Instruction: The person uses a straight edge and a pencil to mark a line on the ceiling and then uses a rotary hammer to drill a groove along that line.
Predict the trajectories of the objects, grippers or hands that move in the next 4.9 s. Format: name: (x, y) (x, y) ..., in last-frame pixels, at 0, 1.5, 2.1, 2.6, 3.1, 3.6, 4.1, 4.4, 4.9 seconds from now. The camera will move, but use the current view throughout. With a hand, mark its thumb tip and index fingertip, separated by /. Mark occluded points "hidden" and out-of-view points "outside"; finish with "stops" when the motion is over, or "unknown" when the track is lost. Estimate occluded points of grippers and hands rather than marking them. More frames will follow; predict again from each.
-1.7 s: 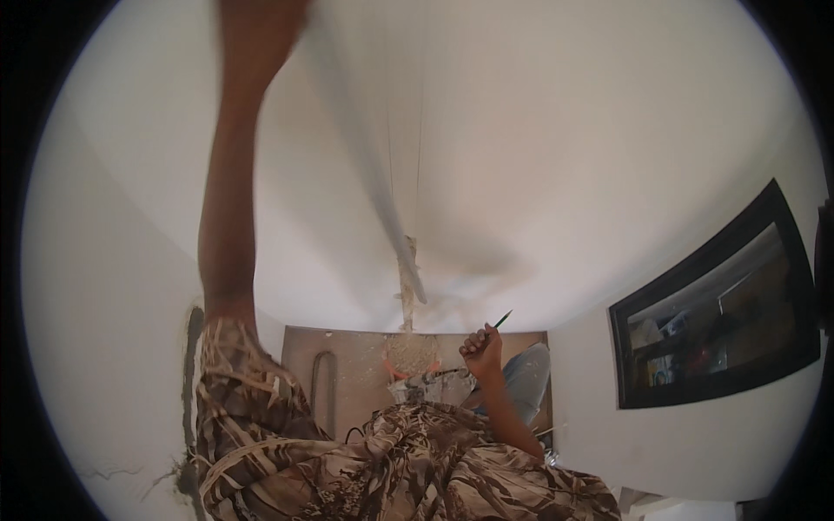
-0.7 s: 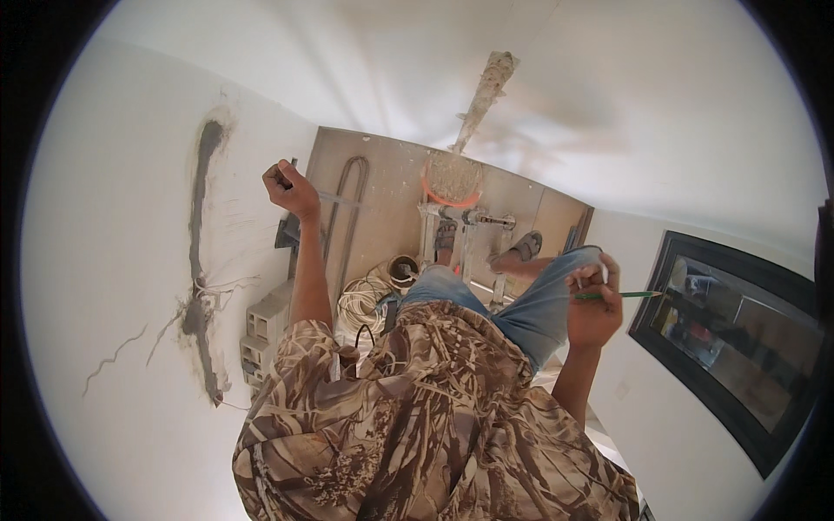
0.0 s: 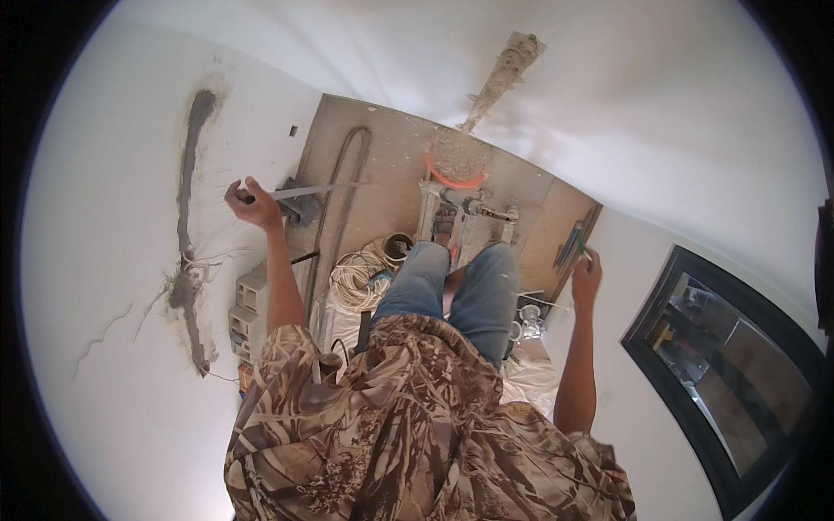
long metal straight edge: (297, 193) (233, 295) (235, 329) (235, 321) (207, 333) stops
green pencil: (585, 255) (553, 202) (627, 231) (533, 131) (365, 240) (289, 321) (276, 343) (282, 349) hidden
left hand: (247, 181)/(240, 186) (208, 292)/(201, 294) (210, 339)/(208, 340) (214, 310)/(212, 315) (323, 269)/(328, 260) (290, 323)/(294, 320) (282, 343)/(279, 344) (293, 333)/(286, 342) (381, 246)/(380, 241)
right hand: (582, 259)/(581, 252) (543, 208)/(551, 200) (620, 221)/(627, 214) (527, 136)/(531, 123) (379, 240)/(373, 235) (379, 260)/(373, 249) (504, 211)/(504, 202) (521, 228)/(523, 222) (515, 250)/(524, 240)

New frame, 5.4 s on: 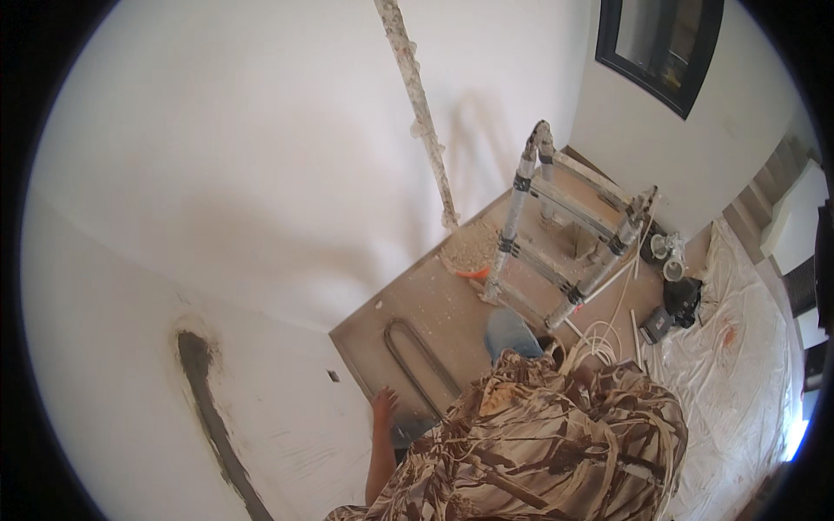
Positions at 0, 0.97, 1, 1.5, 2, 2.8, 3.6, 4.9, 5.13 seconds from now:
aluminium folding ladder: (569, 232) (569, 232) (569, 232) (569, 232) (569, 232) (560, 249) (555, 244) (551, 224) (560, 231)
small dirty orange bucket: (551, 349) (551, 349) (551, 349) (551, 349) (551, 349) (551, 349) (559, 432) (527, 520) (527, 520)
left hand: (382, 388)/(387, 385) (399, 374)/(395, 378) (409, 369)/(405, 373) (456, 345)/(451, 350) (425, 350)/(422, 358) (578, 243)/(580, 225) (575, 208)/(574, 187) (578, 223)/(578, 199) (585, 234)/(583, 210)
right hand: (560, 380)/(566, 377) (523, 381)/(521, 382) (528, 389)/(526, 389) (513, 445)/(506, 448) (531, 455)/(533, 457) (526, 420)/(527, 422) (532, 427)/(529, 429) (510, 424)/(508, 426) (549, 349)/(537, 342)

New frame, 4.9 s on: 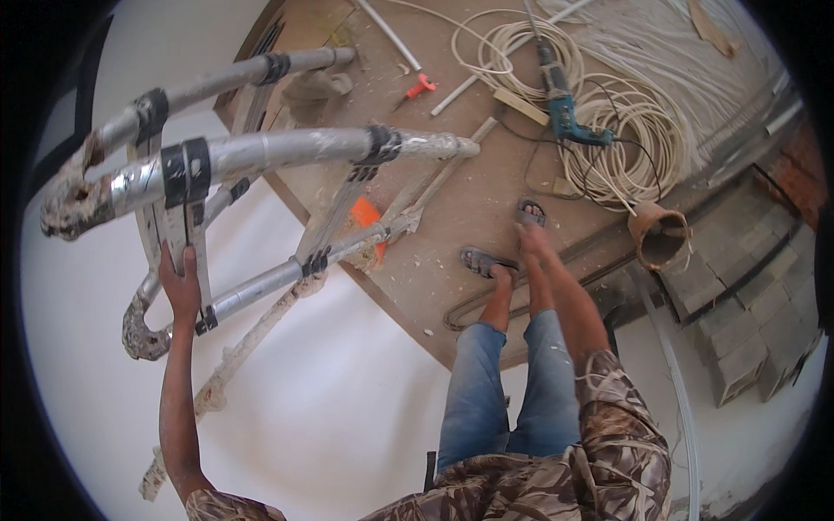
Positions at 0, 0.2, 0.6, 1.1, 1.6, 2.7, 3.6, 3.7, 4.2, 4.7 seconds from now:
aluminium folding ladder: (222, 202) (216, 203) (251, 205) (270, 199) (278, 208) (302, 238) (268, 239) stops
teal rotary hammer: (560, 104) (560, 104) (560, 104) (560, 104) (560, 104) (568, 84) hidden hidden outside (311, 506)
left hand: (186, 233)/(163, 223) (190, 235)/(169, 224) (195, 216)/(187, 197) (234, 241)/(221, 204) (272, 266)/(250, 229) (215, 308)/(186, 278) (371, 308)/(313, 217) outside/(401, 291) (253, 509)/(237, 481) (252, 496)/(239, 472)
right hand: (521, 225)/(527, 220) (415, 169)/(405, 175) (381, 149)/(358, 144) (421, 179)/(398, 174) (447, 213)/(425, 205) (558, 90)/(590, 78) (750, 379)/(711, 193) outside/(643, 387) outside/(366, 421) (507, 262)/(481, 270)

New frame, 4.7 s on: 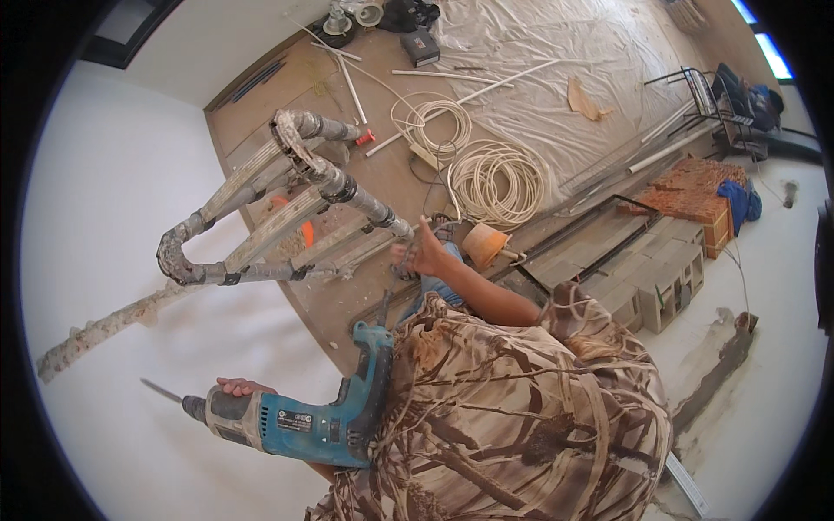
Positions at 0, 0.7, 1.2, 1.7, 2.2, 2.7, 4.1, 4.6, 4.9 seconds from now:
teal rotary hammer: (284, 425) (289, 390) (297, 422) (308, 439) (271, 464) (231, 474) hidden hidden hidden
left hand: (223, 410)/(220, 369) (234, 393)/(233, 364) (251, 420)/(240, 400) (263, 447)/(258, 418) (236, 460)/(222, 419) (217, 459)/(193, 419) unknown
right hand: (424, 216)/(408, 234) (534, 155)/(533, 161) (323, 18)/outside (295, 108)/(292, 101) (353, 142)/(351, 134) (376, 159)/(366, 145) unknown

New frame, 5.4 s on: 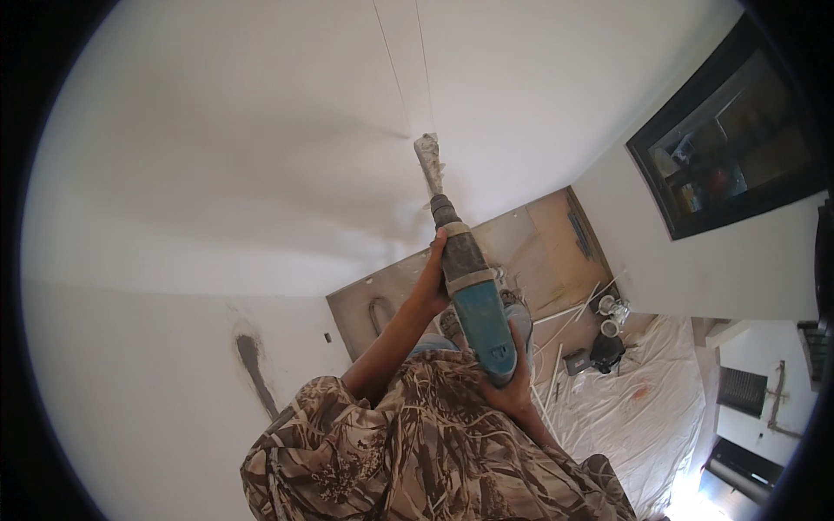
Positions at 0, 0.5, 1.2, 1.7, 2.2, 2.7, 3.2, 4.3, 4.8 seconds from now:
teal rotary hammer: (474, 293) (459, 287) (457, 287) (454, 279) (462, 271) (447, 259) (441, 249) (448, 253) (474, 280)
left hand: (439, 229)/(471, 242) (426, 221)/(459, 234) (427, 221)/(461, 235) (425, 210)/(458, 226) (426, 214)/(456, 224) (409, 216)/(441, 220) (401, 205)/(431, 209) (405, 207)/(436, 211) (420, 226)/(454, 228)
right hand: (480, 373)/(513, 319) (458, 371)/(496, 317) (452, 371)/(494, 316) (456, 364)/(490, 307) (473, 354)/(499, 297) (473, 337)/(487, 281) (472, 325)/(486, 270) (479, 332)/(493, 275) (498, 360)/(520, 304)

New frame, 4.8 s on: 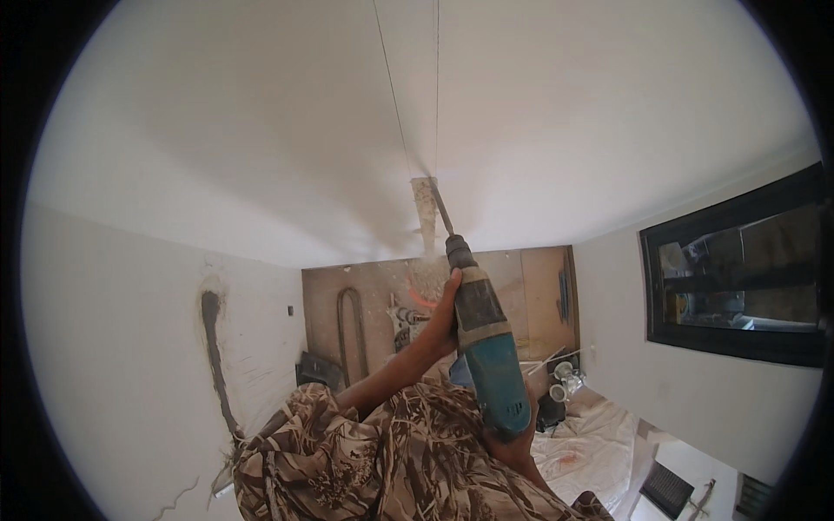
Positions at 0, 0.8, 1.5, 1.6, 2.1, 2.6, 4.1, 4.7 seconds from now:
teal rotary hammer: (489, 344) (500, 356) (492, 313) (490, 309) (480, 344) (469, 346) (501, 326) (491, 352)
left hand: (454, 269)/(484, 281) (466, 283)/(492, 293) (460, 247)/(487, 261) (454, 238)/(485, 253) (449, 267)/(480, 282) (437, 265)/(470, 283) (470, 246)/(500, 263) (459, 270)/(491, 284)
right hand: (485, 424)/(524, 380) (494, 436)/(536, 396) (496, 403)/(535, 358) (496, 395)/(532, 344) (482, 429)/(520, 386) (463, 431)/(507, 392) (500, 424)/(540, 374) (486, 445)/(526, 400)

